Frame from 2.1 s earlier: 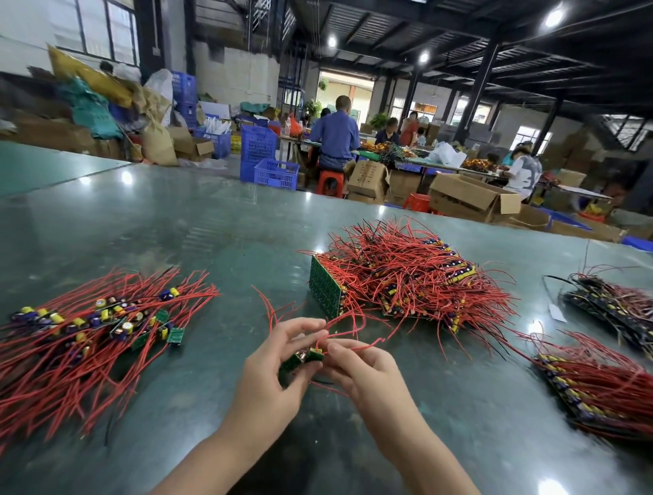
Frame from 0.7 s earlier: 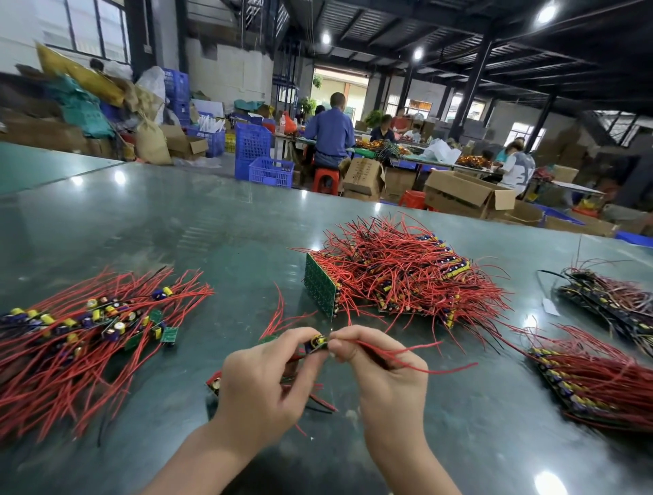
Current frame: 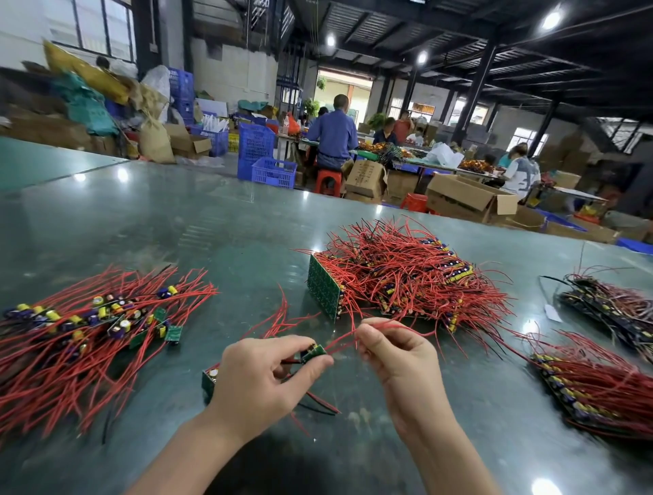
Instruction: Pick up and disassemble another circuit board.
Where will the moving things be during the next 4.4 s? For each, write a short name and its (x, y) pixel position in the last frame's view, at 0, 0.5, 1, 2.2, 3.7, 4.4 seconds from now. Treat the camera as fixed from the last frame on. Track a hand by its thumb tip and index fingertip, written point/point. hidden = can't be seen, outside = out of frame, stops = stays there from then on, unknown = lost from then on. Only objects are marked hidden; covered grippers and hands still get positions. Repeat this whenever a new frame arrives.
left hand: (329, 356)/(318, 364) (322, 361)/(322, 319) (313, 346)/(314, 344) (308, 339)/(304, 351) (304, 349)/(301, 368) (313, 361)/(308, 373)
right hand: (361, 332)/(355, 327) (357, 332)/(354, 328) (347, 336)/(345, 340) (373, 325)/(372, 325) (376, 325)/(385, 296) (349, 325)/(321, 320)

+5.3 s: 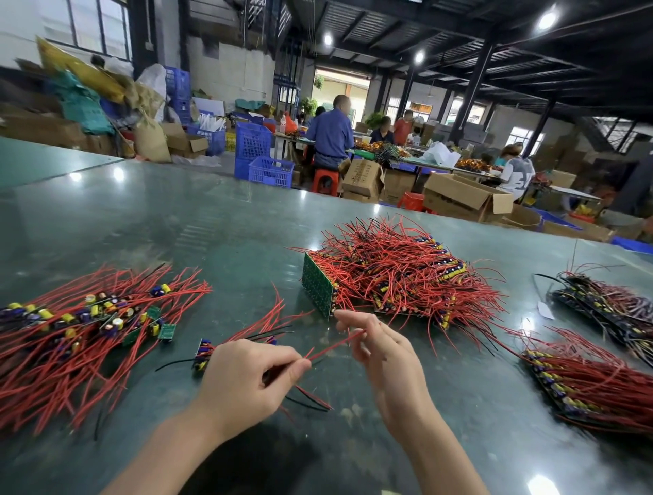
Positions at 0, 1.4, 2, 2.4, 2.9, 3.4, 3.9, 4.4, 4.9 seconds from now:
small green circuit board with red and black wires: (326, 342) (326, 342) (337, 338) (371, 320) (378, 320) (326, 334) (312, 339) (161, 288) (180, 315)
small green circuit board with red and black wires: (204, 350) (204, 350) (204, 350) (204, 350) (204, 350) (204, 350) (204, 350) (204, 350) (240, 341)
small green circuit board with red and black wires: (200, 364) (200, 364) (200, 364) (200, 364) (200, 364) (200, 364) (200, 364) (200, 364) (233, 357)
left hand: (309, 360)/(297, 376) (318, 360)/(316, 362) (319, 355)/(330, 358) (305, 355)/(310, 372) (287, 347)/(285, 368) (327, 360)/(321, 310) (307, 349)/(308, 321) (150, 290)/(118, 282) (237, 345)/(240, 316)
right hand: (363, 317)/(331, 319) (311, 352)/(312, 334) (321, 341)/(322, 328) (362, 323)/(362, 310) (364, 322)/(367, 309) (313, 345)/(316, 325) (325, 333)/(309, 328) (338, 325)/(319, 333) (321, 349)/(303, 352)

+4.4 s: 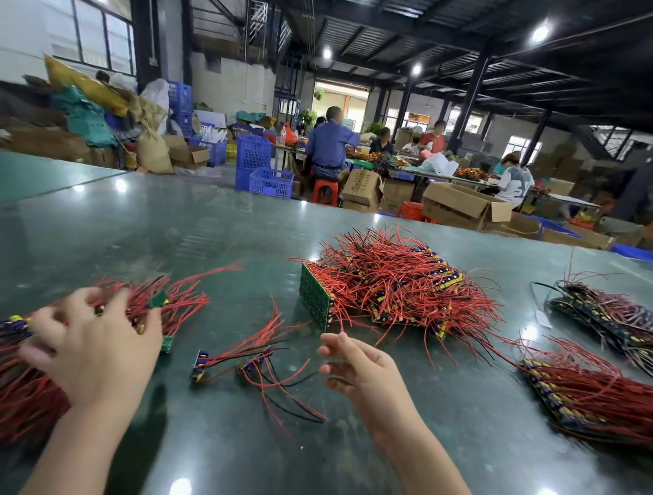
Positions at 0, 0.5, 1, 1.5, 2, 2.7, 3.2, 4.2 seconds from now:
small green circuit board with red and black wires: (158, 300) (175, 327) stops
small green circuit board with red and black wires: (201, 360) (236, 352) (269, 344) (307, 355) (310, 352) (307, 362) (324, 345) (299, 358)
small green circuit board with red and black wires: (198, 374) (230, 367) (261, 361) (296, 366) (299, 360) (294, 365) (278, 348) hidden
left hand: (148, 302)/(117, 294) (234, 356)/(237, 327) (277, 373)/(290, 295) (301, 377)/(317, 316) (308, 366)/(313, 353) (297, 376)/(303, 362) (289, 353)/(293, 347) (300, 375)/(322, 324)
right hand: (333, 336)/(314, 344) (316, 360)/(298, 363) (319, 348)/(300, 350) (301, 355)/(301, 364) (310, 354)/(309, 342) (307, 368)/(300, 357) (322, 352)/(316, 344) (297, 361)/(297, 349)

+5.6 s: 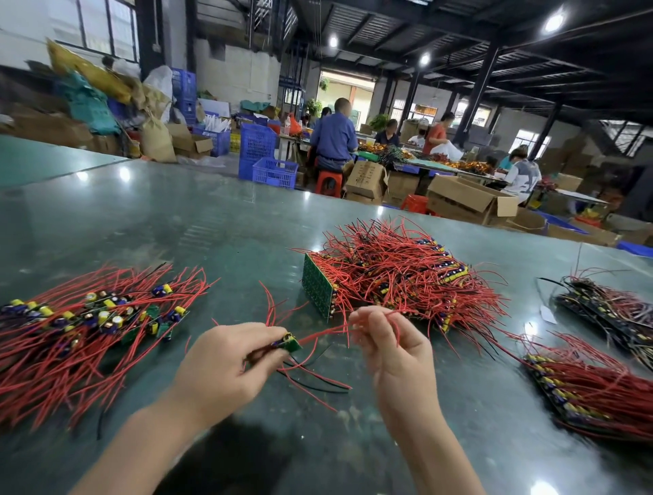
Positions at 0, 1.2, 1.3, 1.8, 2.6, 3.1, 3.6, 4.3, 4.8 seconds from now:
small green circuit board with red and black wires: (289, 343) (286, 361) (287, 356) (303, 348) (272, 350) (269, 341) (265, 337) (307, 351) (335, 336)
left hand: (288, 352)/(294, 332) (284, 372)/(289, 372) (284, 364)/(290, 361) (307, 361)/(283, 361) (268, 361)/(248, 374) (261, 343)/(262, 337) (259, 337)/(263, 319) (302, 358)/(305, 356) (302, 361)/(309, 389)
right hand: (367, 312)/(349, 308) (389, 308)/(368, 315) (391, 304)/(354, 300) (305, 349)/(301, 340) (376, 312)/(347, 321) (373, 319)/(364, 318) (378, 326)/(373, 333) (312, 345)/(306, 337) (342, 329)/(339, 322)

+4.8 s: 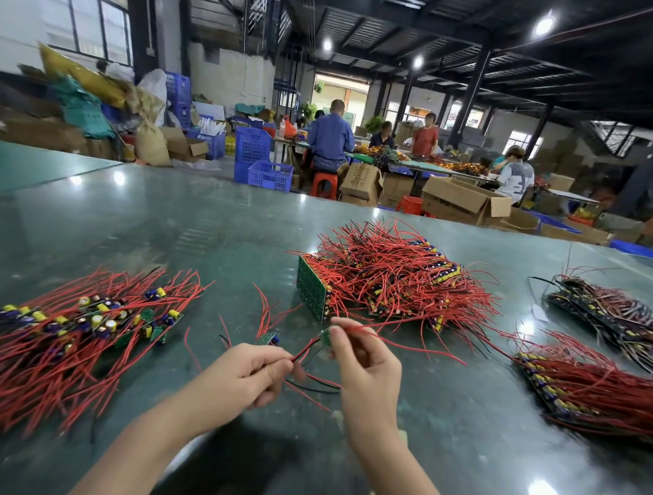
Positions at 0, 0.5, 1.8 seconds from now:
small green circuit board with red and black wires: (326, 336) (338, 327) hidden
left hand: (294, 361)/(301, 389) (288, 343)/(292, 347) (246, 343)/(225, 363)
right hand: (334, 329)/(330, 323) (342, 324)/(338, 315) (288, 369)/(274, 361)

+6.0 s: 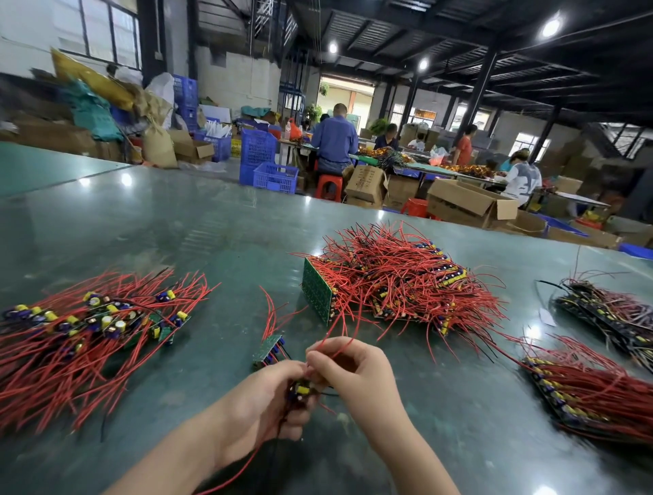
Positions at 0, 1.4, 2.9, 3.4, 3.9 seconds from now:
small green circuit board with red and black wires: (299, 391) (313, 411) (290, 359) (293, 350) (296, 359)
left hand: (314, 367)/(318, 385) (328, 392)/(319, 423) (289, 338)/(304, 346) (292, 331)/(306, 350) (293, 340)/(308, 354)
right hand: (307, 357)/(308, 358) (383, 321)/(380, 318) (288, 372)/(285, 377) (289, 372)/(289, 379) (306, 367)/(314, 376)

